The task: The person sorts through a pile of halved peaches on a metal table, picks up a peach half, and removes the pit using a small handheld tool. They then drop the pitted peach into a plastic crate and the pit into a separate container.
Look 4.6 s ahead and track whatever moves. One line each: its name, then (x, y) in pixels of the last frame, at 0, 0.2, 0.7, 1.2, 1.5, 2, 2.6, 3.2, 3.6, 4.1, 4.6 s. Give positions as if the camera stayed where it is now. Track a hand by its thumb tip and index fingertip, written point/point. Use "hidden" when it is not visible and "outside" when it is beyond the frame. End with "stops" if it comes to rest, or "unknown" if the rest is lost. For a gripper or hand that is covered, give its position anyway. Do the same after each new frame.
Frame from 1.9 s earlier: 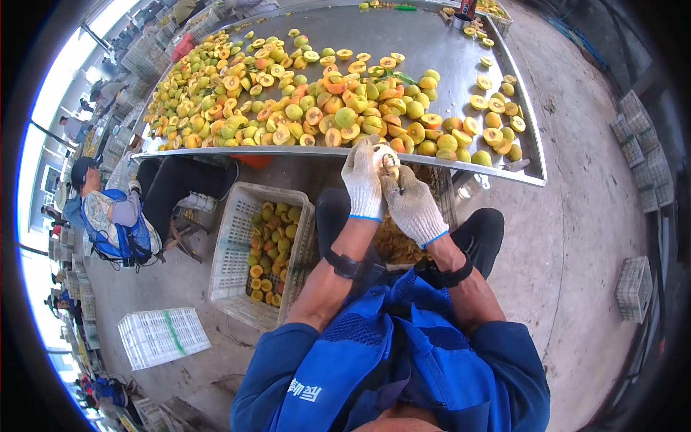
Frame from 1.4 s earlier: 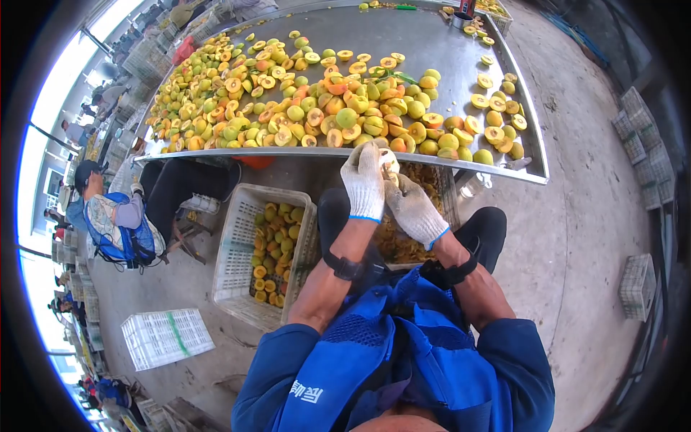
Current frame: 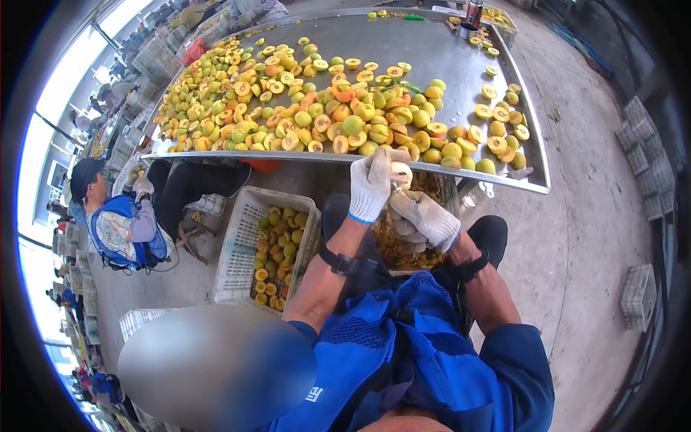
small metal pitting tool: (396, 188) (400, 189) (400, 181) (404, 200) (410, 223) (412, 210) (501, 305) (380, 174) (399, 180) (409, 181) (408, 179)
pale pinkish peach half: (399, 174) (401, 175) (403, 173) (340, 175) (269, 231) (272, 264) stops
yellow-green peach half: hidden hidden hidden hidden hidden hidden hidden (369, 165) (391, 175) (393, 178) (399, 175)
left hand: (385, 149)/(402, 159) (393, 148)/(409, 162) (380, 146)/(404, 155) (311, 156)/(326, 153) (250, 217)/(261, 220) (290, 180)/(288, 175) (363, 127)/(352, 115) (355, 151)/(374, 148) (379, 158)/(398, 157) (386, 165)/(398, 161) (390, 157)/(405, 162)
right hand: (392, 200)/(398, 217) (393, 199)/(403, 219) (409, 189)/(410, 214) (404, 205)/(415, 212) (413, 229)/(425, 222) (409, 213)/(419, 213) (495, 320)/(494, 314) (382, 184)/(381, 182) (400, 188)/(397, 188) (411, 187)/(409, 189) (408, 186)/(406, 184)

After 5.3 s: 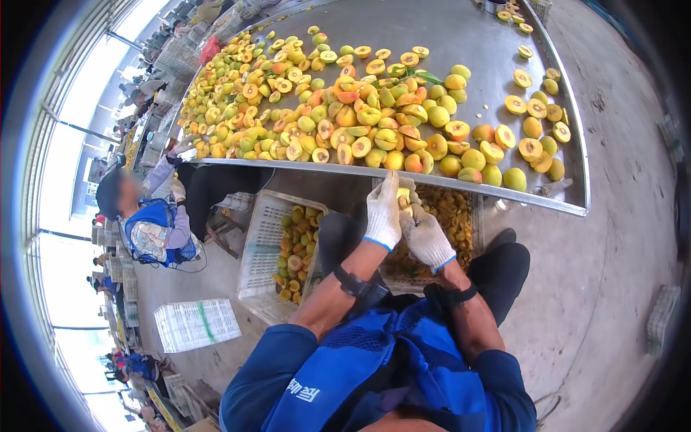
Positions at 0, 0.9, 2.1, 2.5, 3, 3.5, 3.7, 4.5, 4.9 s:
orange-yellow peach half: hidden hidden (339, 142) (346, 147) (386, 189) (403, 198) (404, 197) (407, 201) (409, 207)
left hand: (392, 171)/(408, 183) (395, 168)/(417, 204) (343, 152)/(331, 152) (354, 154)/(340, 143) (370, 178)/(392, 177) (388, 177)/(406, 179) (385, 175)/(408, 181) (394, 174)/(415, 192) (400, 178)/(418, 200)
right hand: (404, 211)/(402, 220) (410, 220)/(400, 231) (400, 226)/(405, 233) (399, 225)/(404, 234) (409, 222)/(406, 229) (413, 219)/(411, 223) (411, 216)/(406, 220) (404, 222)/(399, 226) (406, 222)/(403, 240)

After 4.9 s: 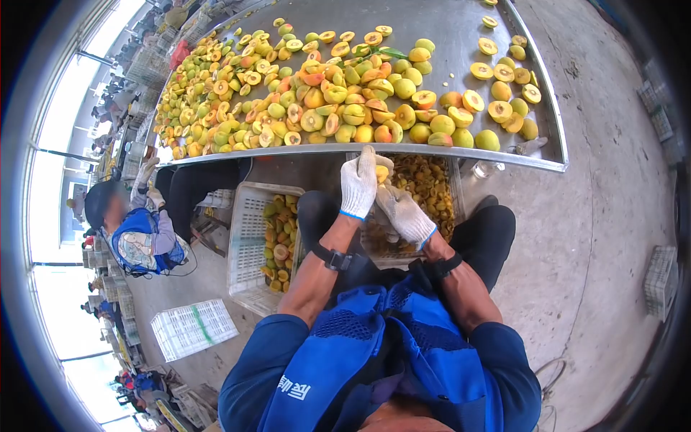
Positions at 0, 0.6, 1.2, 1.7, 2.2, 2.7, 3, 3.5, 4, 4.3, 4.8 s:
small metal pitting tool: (381, 186) (377, 190) (374, 180) (381, 178) (381, 175) (380, 181) (377, 179) (373, 181) (374, 189) (370, 194) (376, 184)
orange-yellow peach half: hidden hidden hidden (338, 116) (343, 166) (369, 176) (369, 174) (369, 174) (369, 179) (371, 183) (349, 172)
left hand: (368, 146)/(389, 167) (352, 146)/(381, 162) (273, 147)/(270, 150) (345, 117)/(331, 116) (344, 164)/(351, 154) (349, 160)/(373, 158) (347, 154)/(374, 160) (339, 155)/(373, 166) (344, 153)/(377, 168) (356, 151)/(383, 181) (323, 144)/(354, 158)
right hand: (378, 188)/(378, 208) (388, 191)/(374, 205) (379, 182)/(383, 205) (378, 177)/(382, 195) (380, 186)/(380, 196) (379, 190)/(380, 191) (377, 187)/(375, 184) (373, 187)/(377, 191) (372, 194)/(370, 204) (373, 195)/(375, 216) (387, 186)/(383, 207)

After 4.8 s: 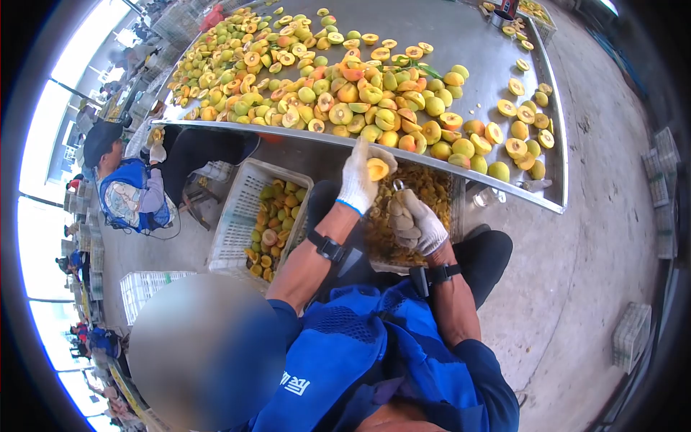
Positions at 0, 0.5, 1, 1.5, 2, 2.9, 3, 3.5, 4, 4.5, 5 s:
small metal pitting tool: (398, 187) (396, 182) (397, 180) (406, 182) (401, 183) (413, 180) (410, 181) (416, 183) (390, 194) (394, 191) (395, 192)
yellow peach half: hidden hidden (375, 132) (372, 149) (390, 173) (402, 185) (400, 188) (385, 188) (375, 181) (384, 185) (390, 184)
left hand: (357, 137)/(384, 157) (321, 133)/(316, 132) (384, 136)/(368, 122) (360, 139)/(376, 138) (376, 156)/(388, 156) (395, 181)/(400, 175) (397, 181)/(401, 179) (371, 168)/(388, 183) (355, 161)/(378, 165) (368, 163)/(390, 167) (381, 165)/(394, 168)
right hand: (408, 191)/(400, 210) (398, 186)/(397, 206) (398, 182)/(394, 199) (406, 187)/(399, 201) (401, 193)/(396, 203) (402, 192)/(399, 193) (401, 192)/(396, 194) (403, 198)/(402, 197) (389, 210)/(386, 203) (392, 204)/(390, 195) (392, 203)/(392, 198)

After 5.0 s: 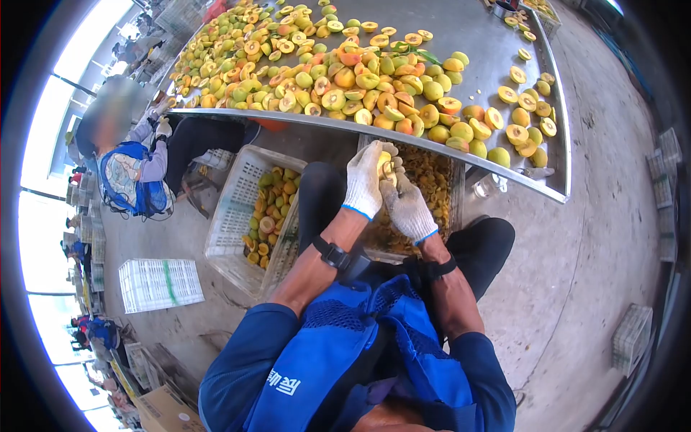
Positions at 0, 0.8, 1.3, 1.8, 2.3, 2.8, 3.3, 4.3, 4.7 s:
small metal pitting tool: (389, 172) (393, 179) (390, 184) (395, 181) (395, 179) (397, 209) (400, 188) (392, 169) (386, 168)
yellow peach half: (383, 164) (394, 162) (396, 171) (396, 167) (351, 153) hidden hidden hidden hidden
left hand: (374, 144)/(388, 147) (387, 140)/(403, 152) (397, 144)/(407, 168) (388, 140)/(402, 162) (333, 128)/(358, 135) (228, 166)/(222, 165) (370, 116)/(357, 115) (356, 142)/(375, 142) (362, 140)/(386, 150)
right hand: (385, 182)/(386, 179) (386, 182)/(380, 193) (391, 186)/(389, 206) (387, 189)/(379, 199) (393, 188)/(397, 181) (394, 210)/(403, 208) (393, 195)/(405, 194) (394, 177)/(393, 179) (387, 179)/(388, 180)

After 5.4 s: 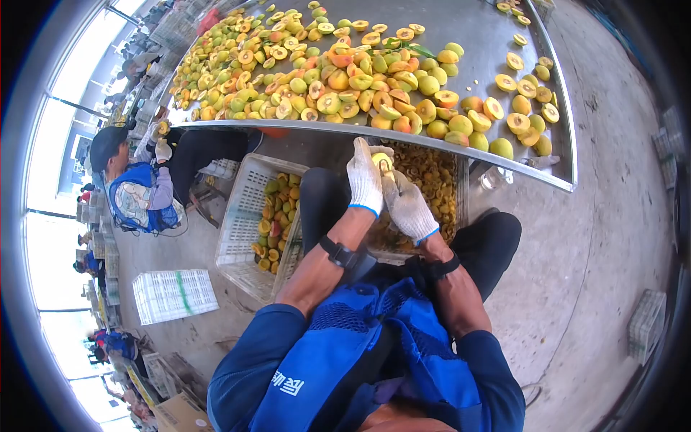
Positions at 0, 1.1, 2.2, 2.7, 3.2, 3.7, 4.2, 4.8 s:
small metal pitting tool: (385, 170) (379, 183) (396, 172) (404, 170) (385, 174) stops
yellow peach half: hidden hidden hidden (380, 103) (362, 158) (378, 166) (383, 167) (385, 168)
left hand: (355, 138)/(388, 153) (373, 137)/(391, 170) (346, 117)/(338, 122) (387, 109)/(377, 104) (357, 154)/(361, 145) (362, 149)/(377, 152) (366, 148)/(386, 157) (371, 146)/(387, 158)
right hand: (384, 181)/(383, 176) (392, 188)/(373, 195) (393, 176)/(392, 189) (398, 173)/(398, 183) (385, 179)/(382, 188) (388, 179)/(388, 180) (388, 177)/(387, 173) (387, 182)/(385, 185)

